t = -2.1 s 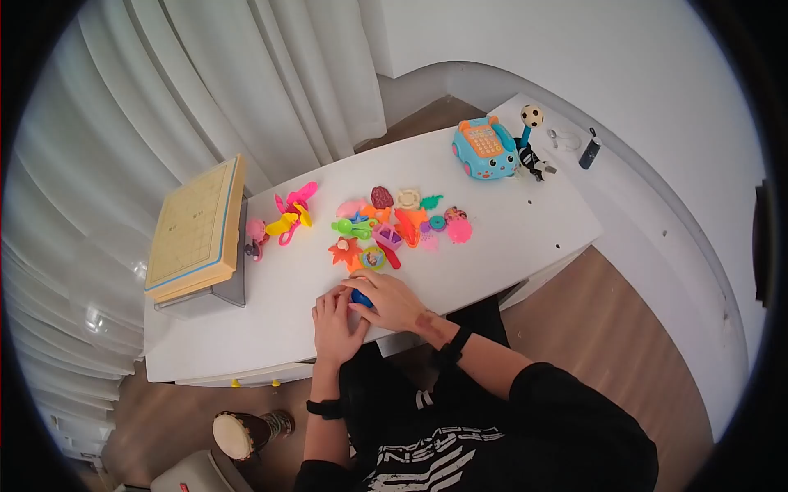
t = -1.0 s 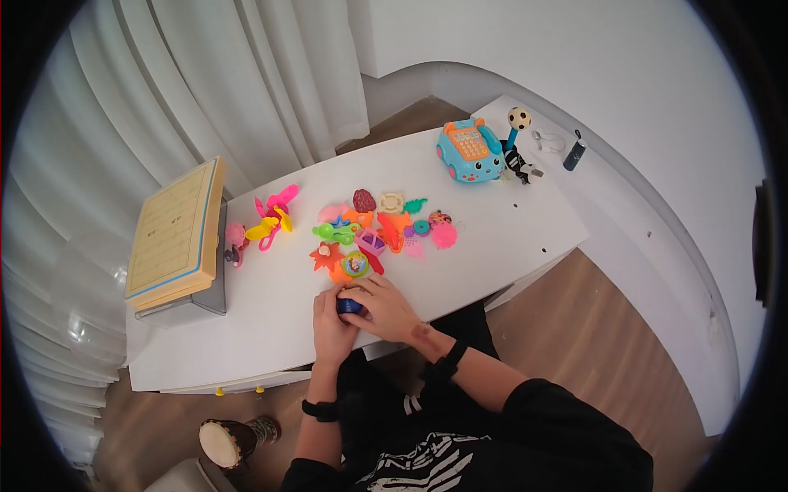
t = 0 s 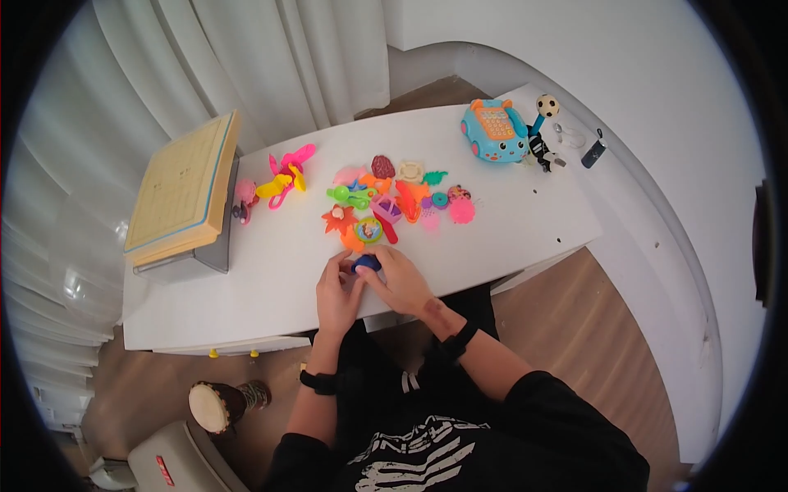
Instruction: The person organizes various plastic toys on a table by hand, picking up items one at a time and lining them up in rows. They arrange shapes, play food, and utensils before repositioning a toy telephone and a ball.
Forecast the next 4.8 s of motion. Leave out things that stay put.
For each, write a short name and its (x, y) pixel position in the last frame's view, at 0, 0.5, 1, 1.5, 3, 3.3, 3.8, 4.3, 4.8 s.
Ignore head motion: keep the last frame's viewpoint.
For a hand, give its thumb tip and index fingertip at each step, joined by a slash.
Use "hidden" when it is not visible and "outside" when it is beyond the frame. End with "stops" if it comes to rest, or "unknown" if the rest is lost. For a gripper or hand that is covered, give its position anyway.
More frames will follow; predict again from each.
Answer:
small round pink toy: (358, 269) (357, 264) (357, 261) (357, 262) (358, 265) (358, 267) (354, 272) (278, 294) (212, 306)
left hand: (363, 274)/(349, 250) (351, 260)/(347, 251) (359, 264)/(350, 247) (359, 265)/(351, 254) (364, 271)/(350, 245) (366, 277)/(353, 247) (367, 281)/(356, 256) (279, 301)/(269, 282) (237, 302)/(197, 293)

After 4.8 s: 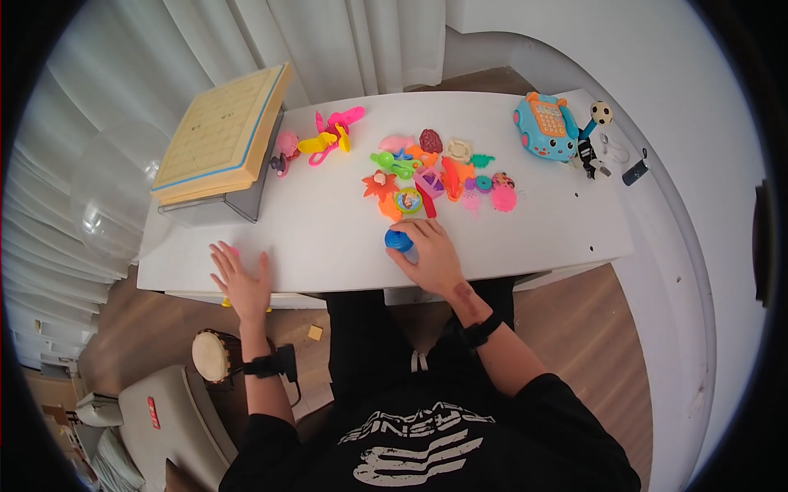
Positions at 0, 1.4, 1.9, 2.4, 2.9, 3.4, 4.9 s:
small round pink toy: (234, 253) hidden hidden hidden hidden hidden (208, 275)
round blue plastic toy: (398, 241) (395, 243) (395, 243) (394, 243) (394, 243) (394, 242) (290, 260)
left hand: (261, 253)/(221, 239) (233, 257)/(212, 248) (230, 263)/(214, 254) (227, 269)/(213, 263) (226, 270)/(213, 265) (235, 265)/(220, 254) (292, 271)/(282, 247)

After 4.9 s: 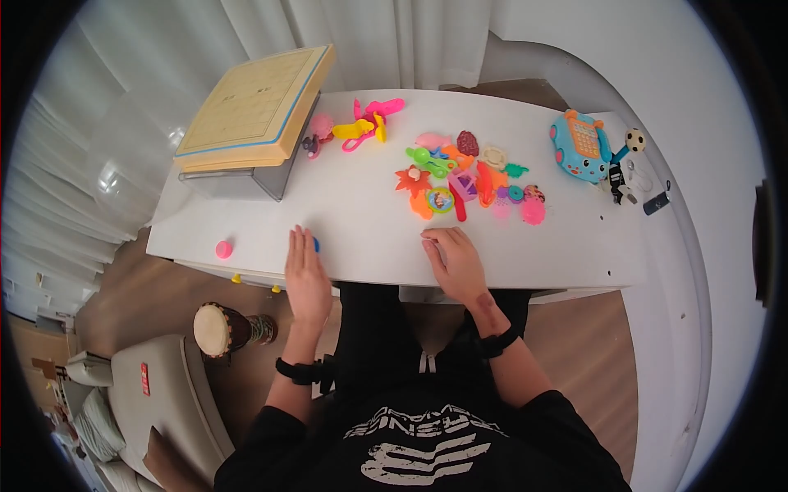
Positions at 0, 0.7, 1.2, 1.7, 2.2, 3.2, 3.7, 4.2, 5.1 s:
round blue plastic toy: (314, 245) (251, 250) stops
orange toy chicken wing: (420, 205) (420, 205) (420, 205) (424, 205) (389, 218) (409, 243) (374, 256) (347, 239) (272, 259)
red-orange star-shaped toy: (412, 180) (412, 180) (412, 180) (414, 179) (375, 197) (400, 215) (381, 220) (382, 228) (402, 233)
left hand: (314, 255)/(307, 230) (255, 256)/(244, 239) (267, 252)/(248, 234) (436, 215)/(431, 175) (397, 224)/(388, 194) (408, 258)/(397, 221) (385, 280)/(378, 265) (337, 264)/(343, 242) (312, 261)/(281, 243)
right hand: (427, 243)/(428, 236) (427, 242)/(428, 237) (426, 242)/(428, 238) (430, 242)/(435, 228) (429, 243)/(431, 229) (416, 252)/(423, 213) (415, 250)/(424, 211) (390, 237)/(378, 215) (410, 248)/(403, 223)

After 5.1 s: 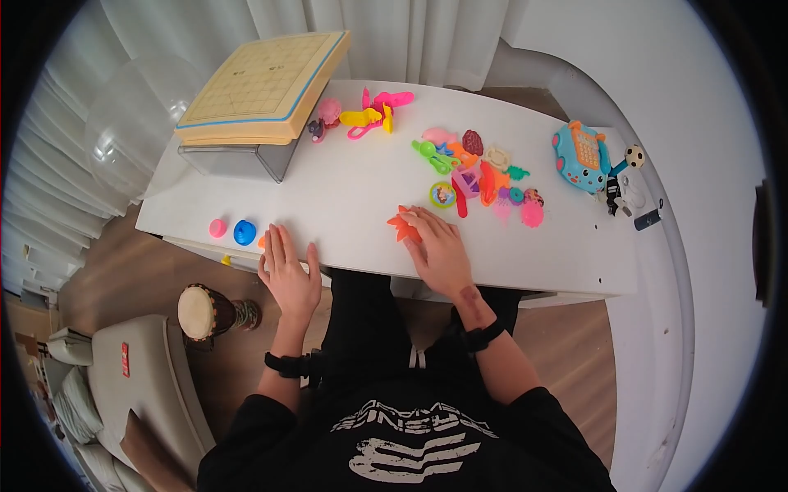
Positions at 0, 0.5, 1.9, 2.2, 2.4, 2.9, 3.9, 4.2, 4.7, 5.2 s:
orange toy chicken wing: (268, 241) (272, 240) (282, 236) (282, 236) (282, 236) (282, 236) (273, 239) (284, 235) stops
red-orange star-shaped toy: (405, 224) (406, 226) (348, 199) (318, 191) (314, 194) (346, 219) (316, 236) (316, 236) (316, 236) (324, 237)
green round picture toy: (442, 194) (442, 194) (441, 194) (420, 202) (421, 202) (413, 211) stops
left hand: (310, 245)/(279, 225) (311, 248)/(285, 225) (354, 213)/(350, 187) (336, 206)/(311, 178) (342, 208)/(320, 177) (357, 232)/(356, 216) (312, 242)/(290, 220) (299, 243)/(285, 227) (301, 243)/(286, 224) (328, 247)/(317, 221)
right hand: (411, 239)/(407, 214) (411, 240)/(406, 216) (410, 231)/(430, 196) (405, 241)/(417, 207) (405, 241)/(416, 208) (409, 245)/(408, 221) (409, 246)/(408, 231) stops

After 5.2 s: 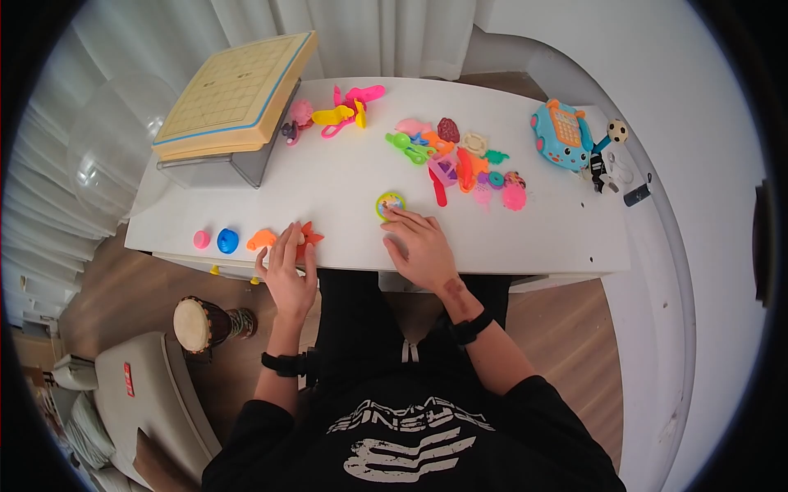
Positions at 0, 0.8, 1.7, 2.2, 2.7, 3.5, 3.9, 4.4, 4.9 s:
green round picture toy: (390, 205) (390, 206) (363, 241) (362, 242) (351, 238) (357, 241) stops
red toy knife: (438, 188) (438, 188) (440, 190) (428, 207) (415, 223) (417, 222) (419, 232) (418, 215) (418, 217)
light pink plastic toy: (483, 196) (483, 196) (483, 196) (483, 196) (483, 196) (478, 197) (475, 227) (466, 238) (453, 244)
left hand: (309, 248)/(296, 223) (275, 250)/(267, 233) (368, 254)/(368, 241) (368, 256)/(366, 239) (375, 259)/(373, 235) (420, 252)/(423, 230) (430, 251)/(433, 222) (446, 255)/(443, 214) (448, 259)/(451, 219)

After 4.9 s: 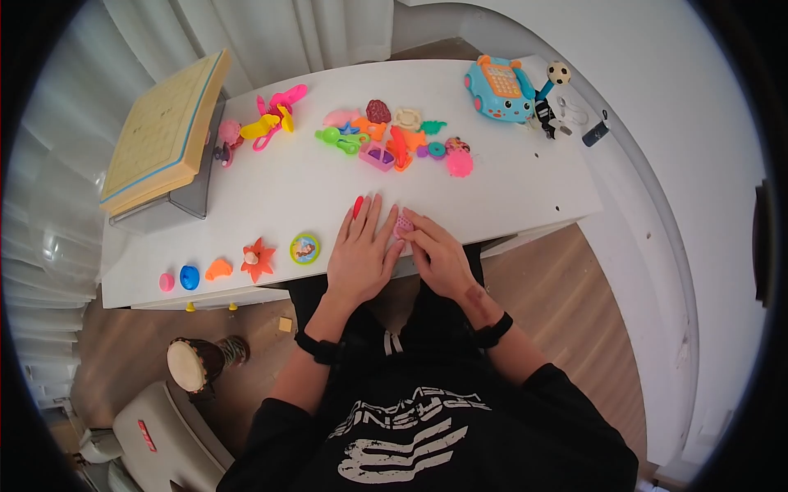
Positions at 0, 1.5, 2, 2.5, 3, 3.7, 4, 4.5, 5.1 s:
red toy knife: (358, 209) hidden hidden (368, 237) stops
pink scalloped toy dish: (458, 164) (447, 199) (444, 219) (450, 222) stops
pink heart-shaped picture toy: (457, 146) (457, 146) (457, 146) (457, 146) (465, 156) (488, 216) stops
teal and purple toy: (432, 150) (432, 150) (432, 150) (432, 150) (432, 150) (432, 150) (432, 150) (431, 151) (528, 195)
left hand: (400, 243)/(393, 203) (398, 238)/(382, 196) (394, 232)/(386, 200) stops
right hand: (410, 244)/(402, 232) (443, 227)/(446, 196) (439, 244)/(447, 212) (450, 231)/(464, 198) (459, 177)/(465, 147) (493, 226)/(486, 212) (496, 226)/(491, 209) (438, 172)/(437, 143) (525, 215)/(527, 204)

